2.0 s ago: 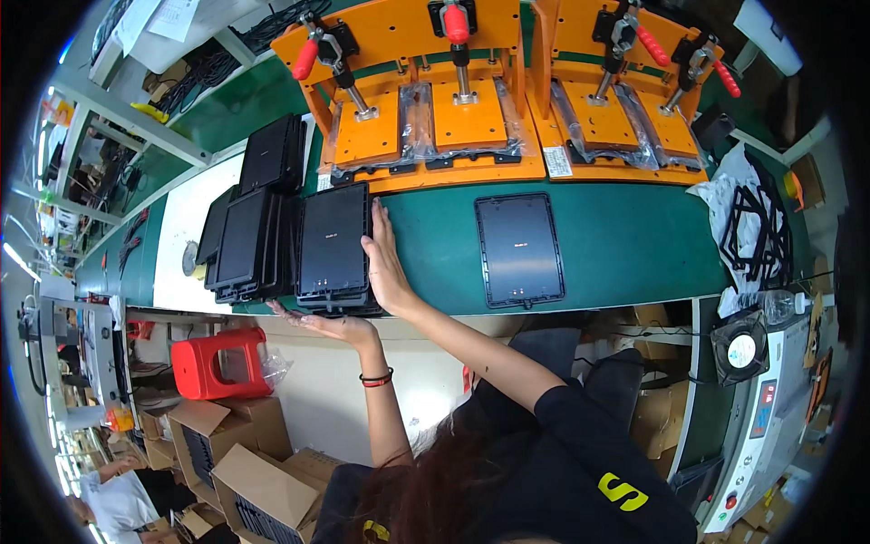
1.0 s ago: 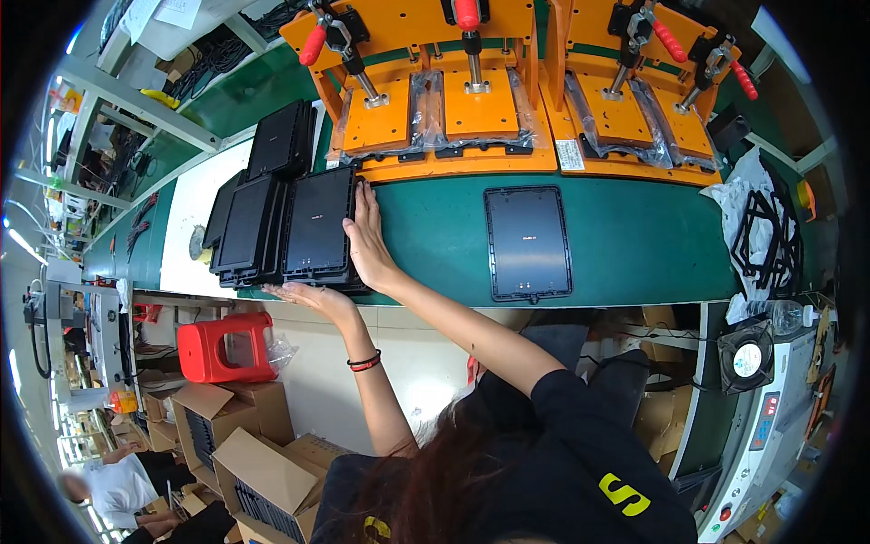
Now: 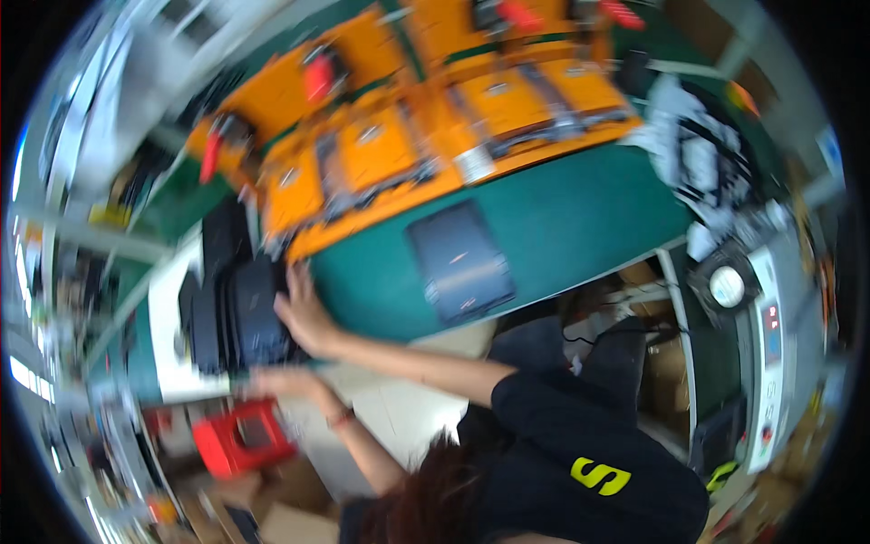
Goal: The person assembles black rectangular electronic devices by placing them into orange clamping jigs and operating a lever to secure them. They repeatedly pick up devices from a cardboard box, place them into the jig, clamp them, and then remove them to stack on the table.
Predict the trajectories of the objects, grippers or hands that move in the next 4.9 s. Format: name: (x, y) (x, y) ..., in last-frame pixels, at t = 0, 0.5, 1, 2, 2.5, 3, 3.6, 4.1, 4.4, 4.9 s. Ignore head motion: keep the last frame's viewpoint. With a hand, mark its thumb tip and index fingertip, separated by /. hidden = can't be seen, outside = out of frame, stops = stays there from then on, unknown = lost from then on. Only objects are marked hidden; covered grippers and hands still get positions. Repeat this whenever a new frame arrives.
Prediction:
black plastic frame: hidden hidden hidden outside outside hidden (809, 395) (811, 407) (801, 443) (766, 475)
left hand: (246, 384)/(239, 376) (492, 205)/(550, 174) (733, 371)/(736, 369) (725, 345)/(724, 342) (727, 340)/(727, 338) (764, 444)/(773, 422) (797, 332)/(817, 289) (810, 349)/(824, 324) (815, 329)/(816, 316) (808, 321)/(813, 244)
right hand: (275, 309)/(289, 270) (548, 349)/(580, 266) outside outside outside unknown

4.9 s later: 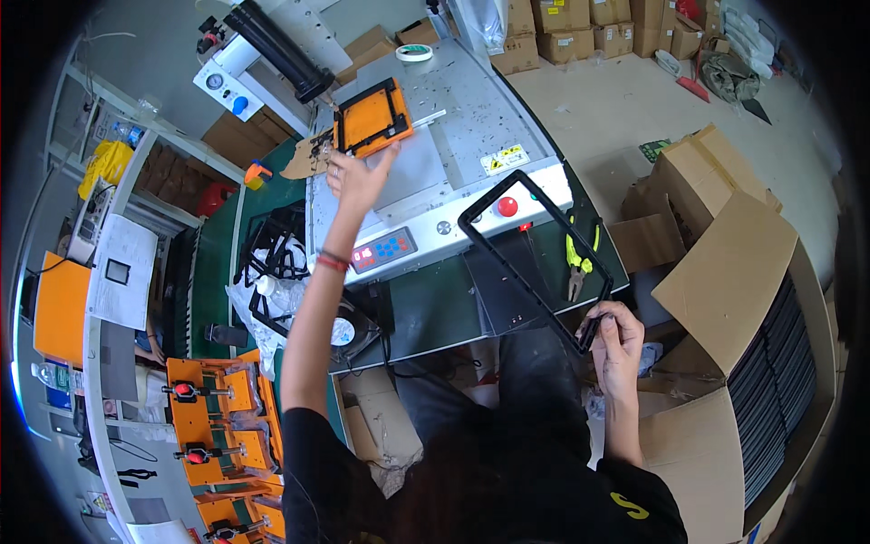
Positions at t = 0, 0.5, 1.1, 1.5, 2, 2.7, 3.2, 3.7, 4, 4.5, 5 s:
black plastic frame: (536, 261) (554, 267) (549, 283) (550, 209) (373, 150) (369, 135) stops
black plastic frame: (371, 117) (363, 125) (373, 122) (360, 117) (234, 425) (277, 370) (457, 306) (429, 389) (388, 388) (368, 378) (386, 363)
thin black panel: (511, 283) (511, 283) (511, 283) (511, 283) (511, 283) (511, 283) (511, 283) (511, 283) (511, 283) (513, 281) (394, 351)
left hand: (397, 148)/(324, 149) (401, 121)/(331, 122) (402, 124)/(329, 120) (351, 118)/(327, 133) (264, 459)/(234, 425) (296, 424)/(284, 356) (473, 382)/(392, 296) (390, 406)/(468, 373) (398, 380)/(423, 356) (358, 396)/(409, 341) (359, 401)/(421, 329)
right hand: (605, 317)/(589, 310) (615, 314)/(600, 311) (613, 318)/(598, 315) (599, 242)/(586, 234) (373, 176)/(375, 171) (511, 212)/(532, 180) (482, 332)/(495, 191) (488, 335)/(400, 325) (495, 327)/(528, 271) (514, 320)/(533, 268) (428, 410)/(405, 350)

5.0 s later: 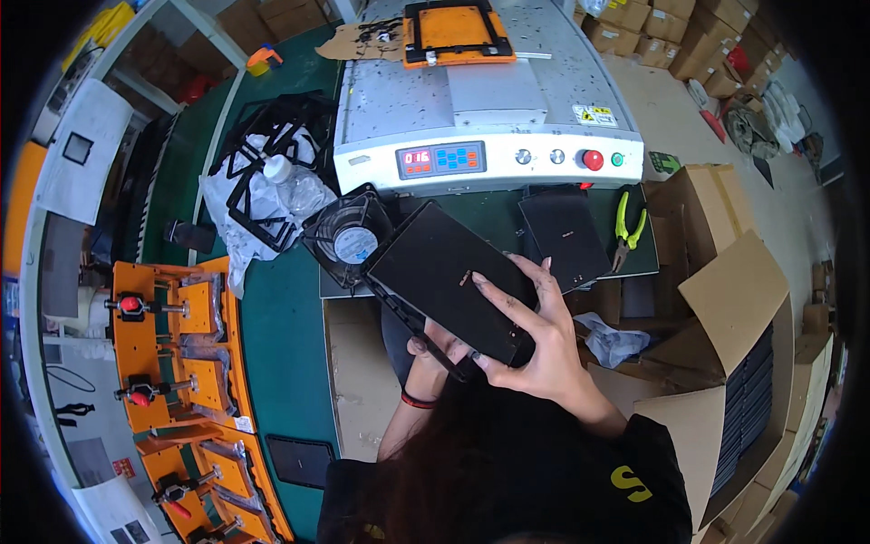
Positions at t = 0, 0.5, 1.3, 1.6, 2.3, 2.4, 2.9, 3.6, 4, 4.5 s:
black plastic frame: (442, 296) (445, 297) (422, 288) (346, 329) (269, 412) (278, 423) (299, 330) (229, 305) (220, 311) (221, 305)
thin black panel: (455, 283) (455, 285) (425, 287) (354, 325) (274, 408) (283, 419) (309, 322) (235, 303) (224, 309) (224, 304)
red-handled clamp lever with orange press plate: (129, 305) (129, 305) (129, 305) (129, 305) (129, 305) (129, 305) (129, 305) (94, 282) (92, 309) (92, 309)
left hand: (402, 343)/(475, 262) (417, 306)/(507, 244) (378, 305)/(376, 274) (323, 350)/(309, 327) (269, 440)/(263, 422) (280, 445)/(274, 428) (184, 329)/(148, 345) (79, 255)/(76, 267) (176, 358)/(185, 369) (191, 369)/(207, 363)
right hand: (485, 361)/(484, 284) (482, 363)/(485, 285) (472, 304)/(459, 281) (395, 326)/(385, 305) (326, 433)/(292, 419) (325, 438)/(296, 431) (345, 333)/(334, 322) (244, 310)/(234, 304) (230, 302)/(223, 295) (226, 303)/(223, 300)

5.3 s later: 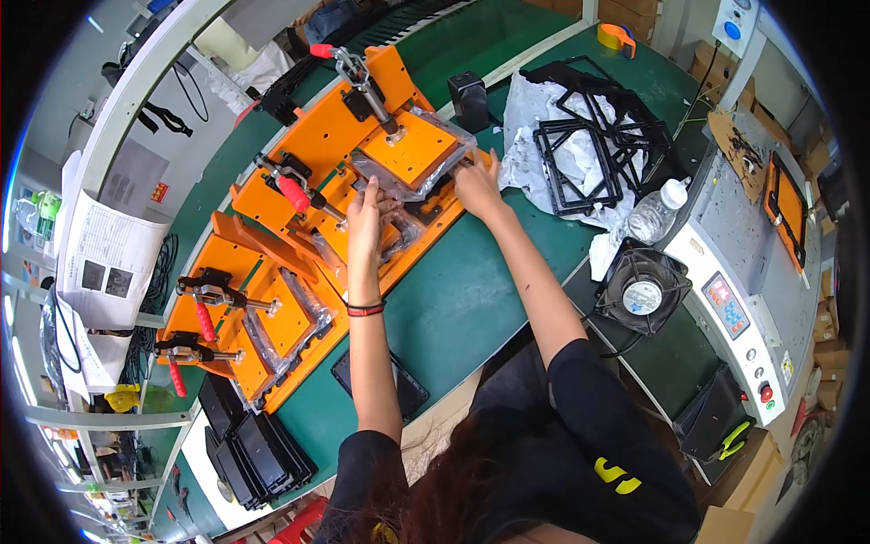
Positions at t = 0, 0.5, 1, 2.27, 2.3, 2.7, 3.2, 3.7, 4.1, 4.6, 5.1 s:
red-handled clamp lever with orange press plate: (324, 50) (324, 50) (324, 50) (324, 50) (324, 50) (324, 50) (326, 43) (394, 72) (406, 114) stops
black rectangular device: hidden hidden (438, 202) (447, 186) (450, 191) (472, 225) (467, 220) (497, 280) (543, 306) (477, 458) (383, 450)
left hand: (376, 177)/(388, 186) (392, 190)/(403, 196) (414, 200)/(411, 183) (360, 172)/(384, 166) (360, 174)/(384, 168) (347, 95)/(306, 91) (302, 33)/(335, 36) (427, 55)/(433, 37) (470, 149)/(506, 134) (242, 481)/(310, 339) (245, 470)/(284, 365)
right hand: (462, 178)/(451, 160) (468, 157)/(472, 150) (469, 172)/(476, 153) (466, 187)/(463, 196) (472, 197)/(469, 205) (526, 291)/(529, 285) (470, 263)/(504, 197) (497, 330)/(535, 257) (603, 358)/(545, 303) (596, 388)/(522, 426) (462, 489)/(443, 415)

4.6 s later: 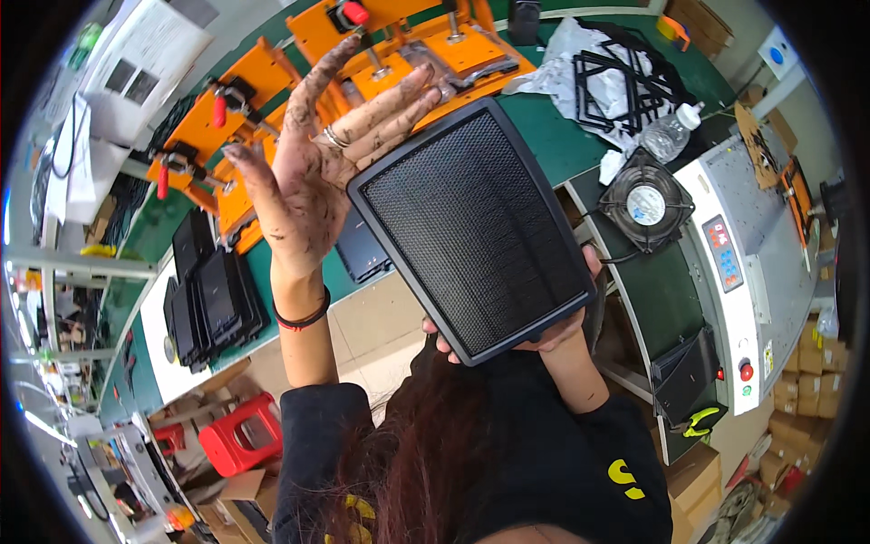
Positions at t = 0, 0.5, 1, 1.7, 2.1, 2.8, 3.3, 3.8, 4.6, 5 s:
black rectangular device with tab: (364, 248) (364, 248) (355, 238) (337, 221) (356, 255) (362, 235) (361, 233) (370, 228) stops
black rectangular device: (472, 231) (359, 234) (357, 221) (334, 226) (355, 258) (364, 239) (365, 238) hidden hidden hidden
left hand: (201, 156)/(345, 56) (200, 202)/(289, 127) (282, 166)/(326, 153) (255, 266)/(248, 157) (319, 262)/(362, 216) (340, 233)/(394, 226) (325, 249)/(391, 222) (438, 308)/(478, 184) (685, 298)/(688, 300) (682, 297)/(684, 304)
right hand: (596, 239)/(521, 231) (436, 305)/(431, 227) (358, 267)/(393, 226) (385, 200)/(325, 228) (398, 209)/(336, 244) (369, 291)/(396, 237) (376, 283)/(402, 227) (467, 304)/(549, 243) outside outside

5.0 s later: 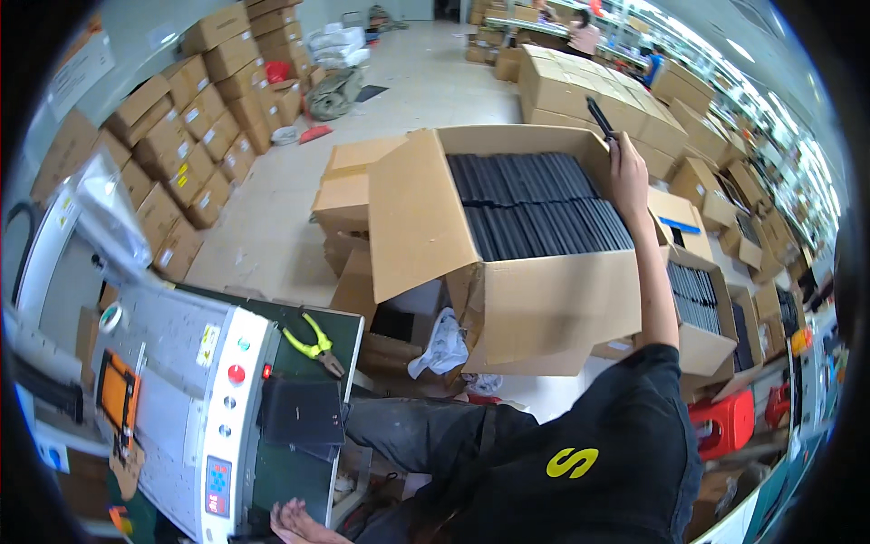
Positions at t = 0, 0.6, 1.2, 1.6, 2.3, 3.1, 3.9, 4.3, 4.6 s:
black plastic frame: (118, 394) (118, 394) (118, 394) (118, 394) (118, 394) (67, 446) hidden outside (256, 468)
black plastic frame: (602, 122) outside outside outside (234, 371) (142, 365) (120, 475) (120, 447) (120, 447)
left hand: (282, 526)/(278, 499) outside/(300, 543) outside outside (129, 427)/(116, 456) unknown
right hand: (611, 150)/(612, 147) (390, 542)/outside outside outside (341, 379)/(322, 371) (238, 391)/(219, 383) (176, 427)/(155, 410) (273, 368)/(248, 337) (252, 383)/(223, 328)

